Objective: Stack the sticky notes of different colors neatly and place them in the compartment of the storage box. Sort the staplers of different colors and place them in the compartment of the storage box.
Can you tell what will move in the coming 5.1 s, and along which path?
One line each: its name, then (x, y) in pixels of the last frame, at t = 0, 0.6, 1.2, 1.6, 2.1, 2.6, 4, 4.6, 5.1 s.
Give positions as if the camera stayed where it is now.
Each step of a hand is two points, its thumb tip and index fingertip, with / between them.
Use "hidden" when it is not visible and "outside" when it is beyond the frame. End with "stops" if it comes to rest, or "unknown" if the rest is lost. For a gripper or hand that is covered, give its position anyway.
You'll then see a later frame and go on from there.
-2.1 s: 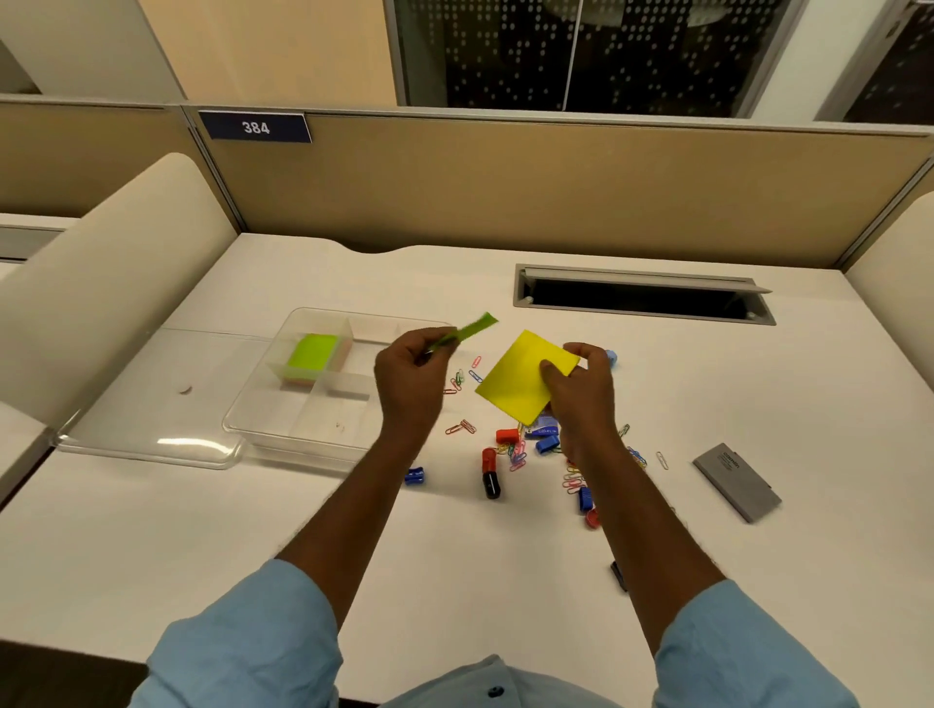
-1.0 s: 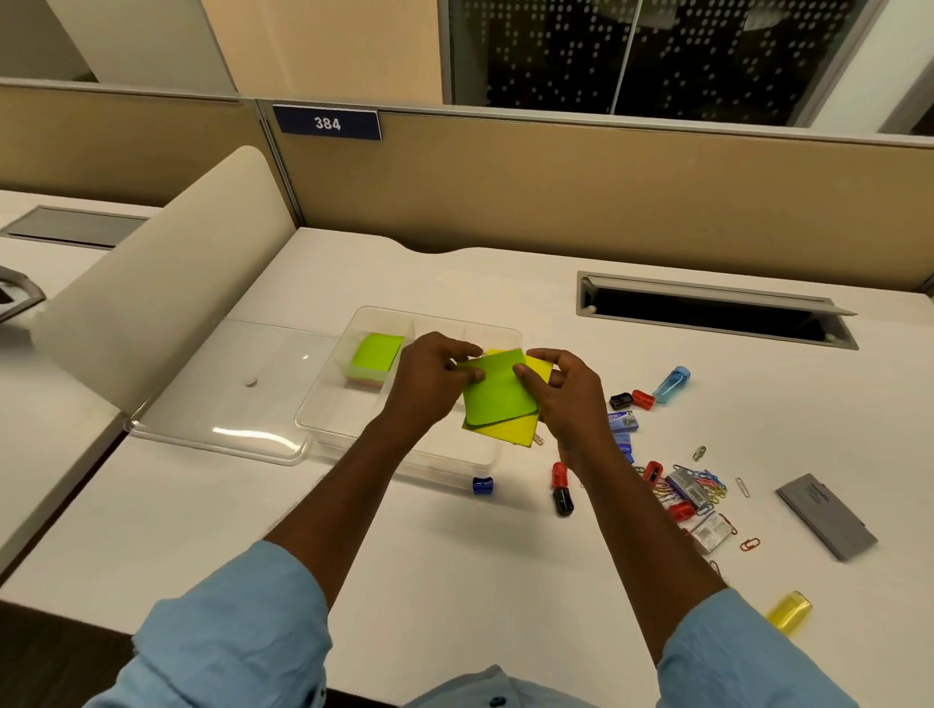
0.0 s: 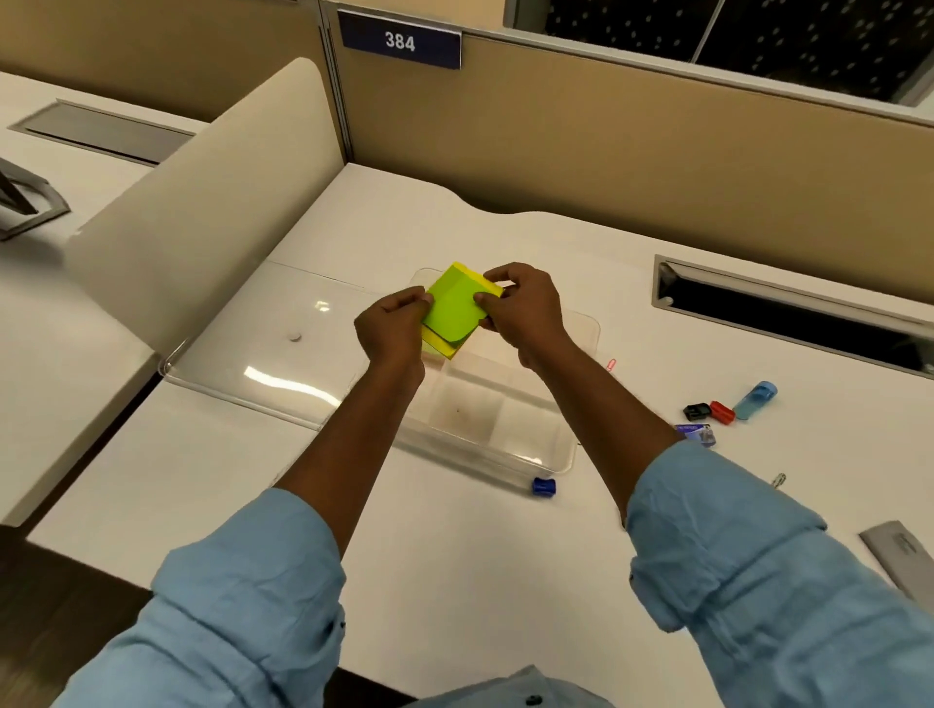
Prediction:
green sticky note pad: (455, 305) (438, 301) (434, 321) (453, 322) (434, 318) stops
yellow sticky note pad: (470, 277) (444, 276) (436, 301) (459, 310) (445, 302) stops
blue sharpener: (543, 488) (543, 488) (543, 488) (543, 488) (543, 488) (552, 488) (599, 464) (571, 383) (475, 386)
blue sharpener: (698, 482) (698, 482) (698, 482) (698, 482) (698, 482) (698, 482) (729, 448) (688, 397) (583, 393)
left hand: (431, 305)/(429, 295) (400, 289)/(406, 287) (404, 294)/(411, 292) (446, 296)/(443, 294) (582, 395)/(583, 392) (559, 485)/(564, 480) (637, 487)/(616, 457) (575, 388)/(595, 391) (461, 375)/(472, 376)
right hand: (476, 299)/(485, 284) (455, 287)/(453, 272) (447, 302)/(452, 291) (489, 294)/(494, 289) (696, 396)/(693, 388) (739, 484)/(744, 468) (710, 462)/(737, 437) (711, 395)/(682, 385) (596, 387)/(582, 383)

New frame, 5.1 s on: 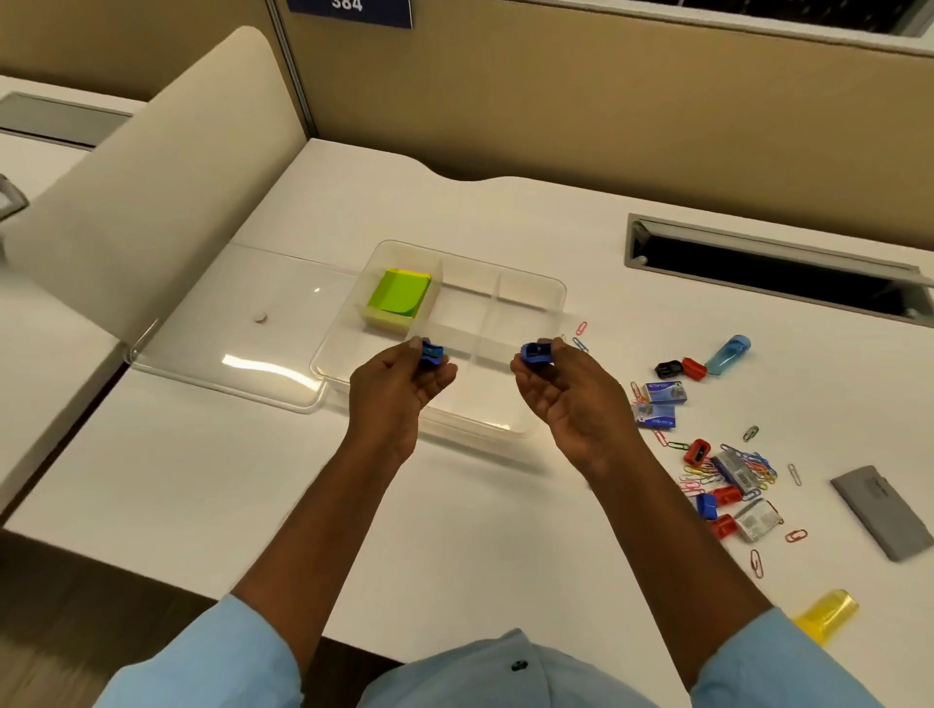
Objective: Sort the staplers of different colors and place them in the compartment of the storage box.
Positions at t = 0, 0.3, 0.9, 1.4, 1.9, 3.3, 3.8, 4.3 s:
blue sharpener: (432, 353) (334, 331) (311, 326) (322, 341) (334, 335) (353, 361) stops
blue sharpener: (536, 353) (471, 334) (362, 324) (360, 340) stops
left hand: (410, 342)/(423, 342) (317, 322)/(327, 311) (301, 323)/(298, 316) (312, 333)/(313, 326) (327, 325)/(318, 325) (328, 332)/(312, 331) (363, 307)/(369, 306) (508, 358)/(511, 357)
right hand: (547, 345)/(536, 344) (465, 331)/(471, 320) (358, 338)/(363, 315) (353, 355)/(364, 329) (328, 337)/(331, 299) (343, 367)/(350, 349) (406, 340)/(409, 339) (532, 376)/(536, 370)

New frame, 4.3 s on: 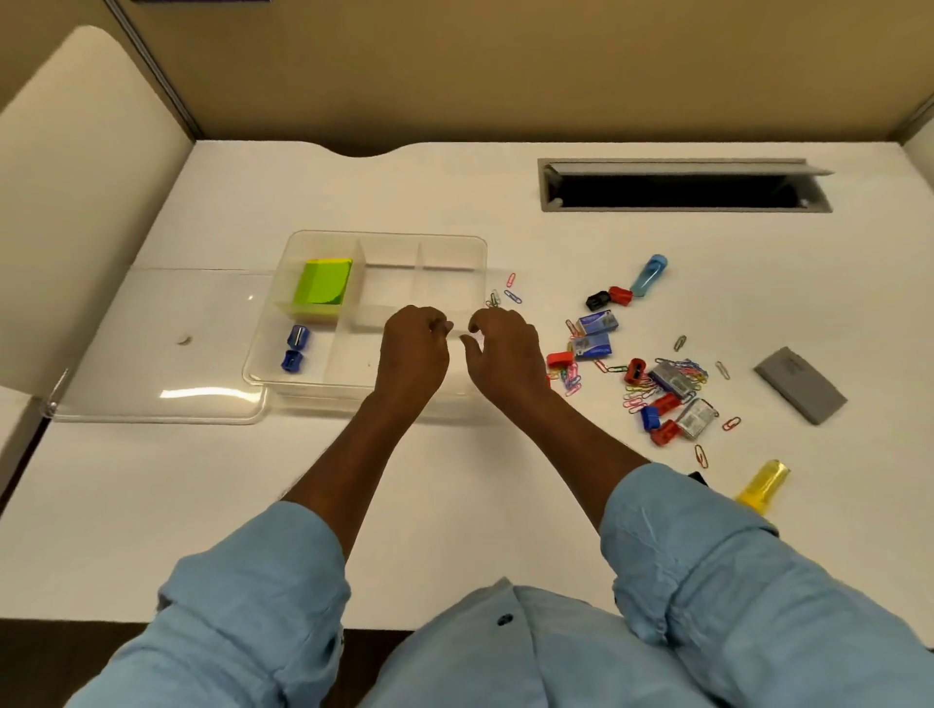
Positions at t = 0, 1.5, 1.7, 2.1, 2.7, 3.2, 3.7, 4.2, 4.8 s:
red sharpener: hidden (557, 347) (521, 319) (392, 332) (242, 359) (230, 358) (266, 349) (287, 339) (303, 357)
red sharpener: (635, 371) (619, 329) (583, 305) (442, 306) (304, 334) (304, 339) hidden hidden hidden
left hand: (439, 321)/(442, 320) (547, 352)/(546, 331) (505, 331)/(517, 308) (383, 339)/(385, 324) (236, 362)/(234, 355) (226, 360)/(223, 357) (261, 348)/(262, 346) (272, 346)/(271, 348) (249, 350)/(234, 350)
right hand: (467, 334)/(470, 327) (612, 335)/(618, 310) (572, 316)/(580, 290) (429, 323)/(434, 297) (307, 339)/(306, 328) (308, 332)/(304, 335) (274, 355)/(268, 326) (278, 353)/(282, 345) (293, 366)/(301, 348)

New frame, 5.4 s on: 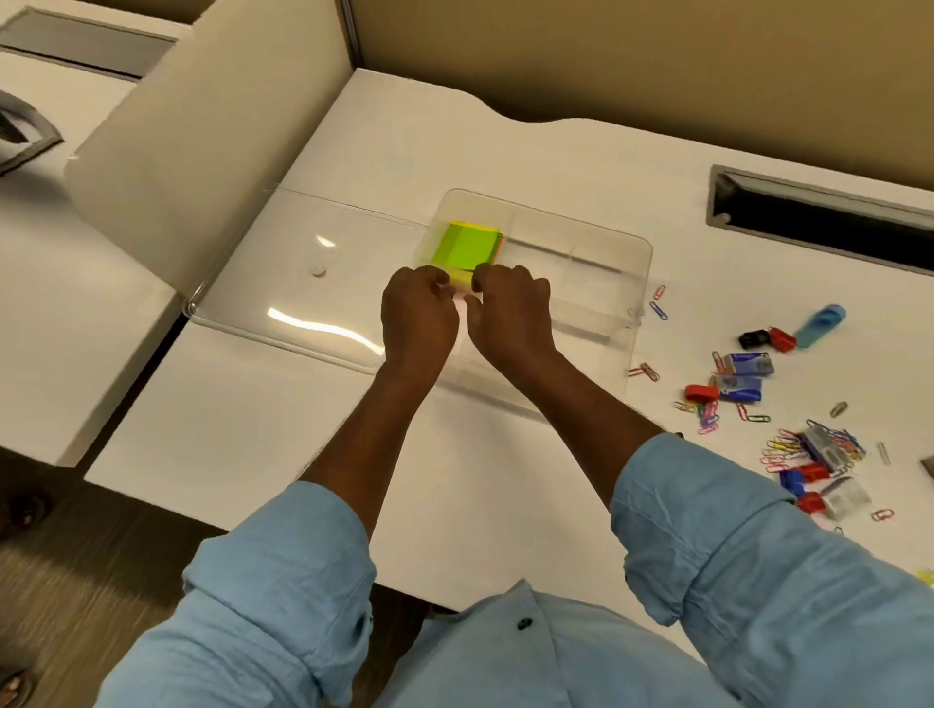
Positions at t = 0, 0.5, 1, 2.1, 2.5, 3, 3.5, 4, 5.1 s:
red sharpener: (700, 393) (704, 393) (708, 394) (712, 329) (632, 307) (465, 280) (414, 275) (414, 279) (442, 298)
red sharpener: (781, 340) (781, 340) (781, 340) (767, 312) (686, 297) (509, 284) (460, 300) (453, 302) hidden
left hand: (441, 282)/(440, 275) (637, 332)/(636, 319) (713, 398)/(712, 370) (720, 341)/(704, 319) (630, 324)/(624, 293) (469, 286)/(462, 267) (412, 290)/(403, 264) (412, 287)/(404, 272) (425, 294)/(424, 298)
right hand: (479, 293)/(477, 287) (685, 349)/(676, 332) (797, 390)/(804, 362) (777, 328)/(780, 292) (671, 312)/(682, 285) (503, 299)/(502, 279) (462, 306)/(464, 289) (461, 310)/(458, 301) (443, 309)/(446, 299)

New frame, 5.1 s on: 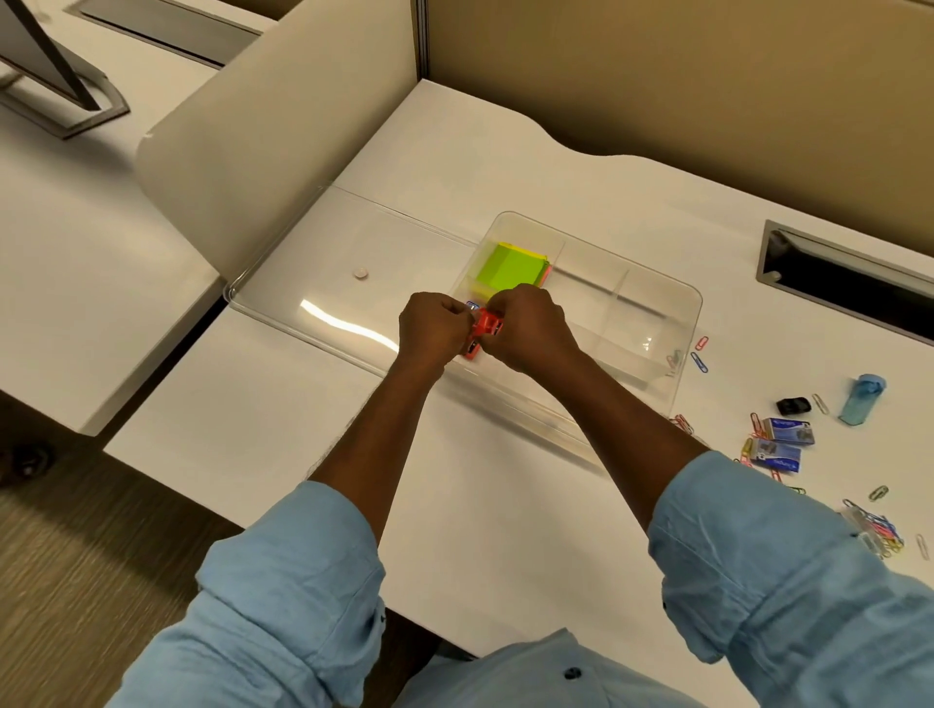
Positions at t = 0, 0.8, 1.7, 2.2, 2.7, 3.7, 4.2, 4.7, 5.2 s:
red sharpener: (486, 321) (483, 349) stops
black sharpener: (708, 511) (708, 511) (708, 511) (708, 511) (723, 499) (759, 470) (632, 421) (571, 367) (548, 341)
blue sharpener: (823, 565) (823, 565) (823, 565) (823, 565) (823, 565) (830, 497) (685, 387) (557, 369) (489, 338)
left hand: (470, 314)/(467, 318) (459, 301)/(452, 300) (610, 357)/(614, 357) (740, 500)/(740, 468) (730, 539)/(708, 481) (741, 485)/(756, 460) (644, 372)/(640, 402) (570, 334)/(582, 353) (492, 319)/(509, 329)
right hand: (486, 332)/(490, 322) (485, 353)/(489, 334) (634, 374)/(640, 357) (870, 537)/(864, 508) (826, 583)/(837, 526) (806, 506)/(834, 493) (667, 400)/(675, 366) (560, 382)/(574, 342) (526, 357)/(549, 322)

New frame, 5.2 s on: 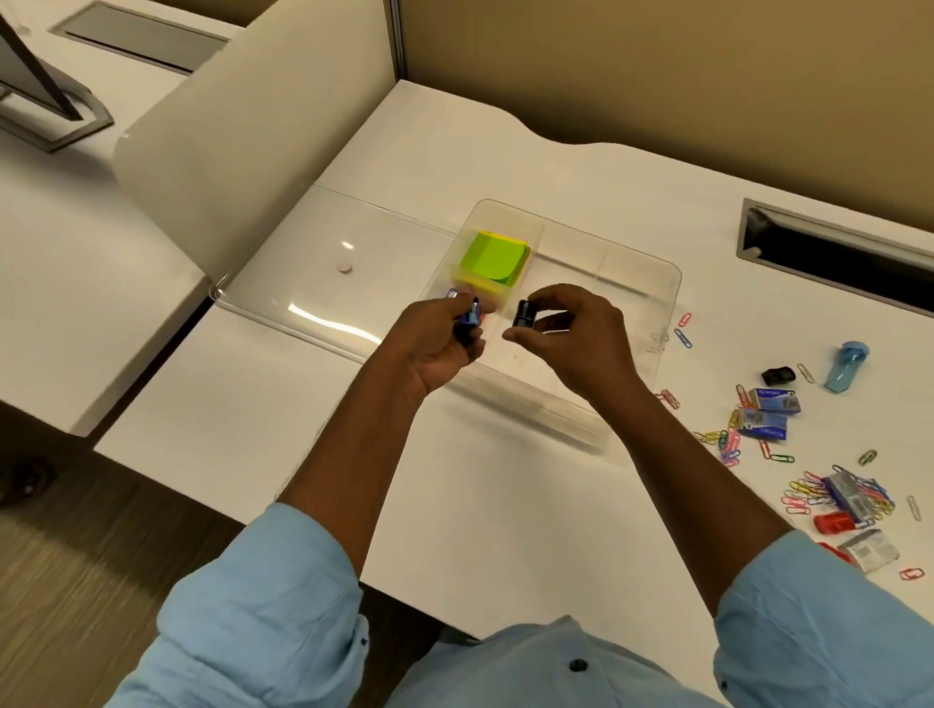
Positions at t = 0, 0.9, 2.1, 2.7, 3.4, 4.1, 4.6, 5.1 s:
black sharpener: (524, 315) (499, 293) hidden hidden hidden hidden hidden (521, 320)
blue sharpener: (467, 317) (438, 297) (439, 306) (432, 291) (444, 304) (427, 330) (448, 329) (475, 327)
left hand: (469, 298)/(486, 306) (444, 312)/(443, 286) (448, 318)/(443, 289) (427, 311)/(433, 281) (427, 279)/(410, 265) (425, 300)/(416, 299) (436, 273)/(436, 274) (628, 308)/(629, 309)
right hand: (503, 332)/(525, 297) (479, 310)/(503, 290) (492, 314)/(494, 292) (424, 312)/(434, 285) (440, 317)/(445, 299) (427, 335)/(433, 318) (451, 306)/(454, 301) (649, 324)/(643, 322)

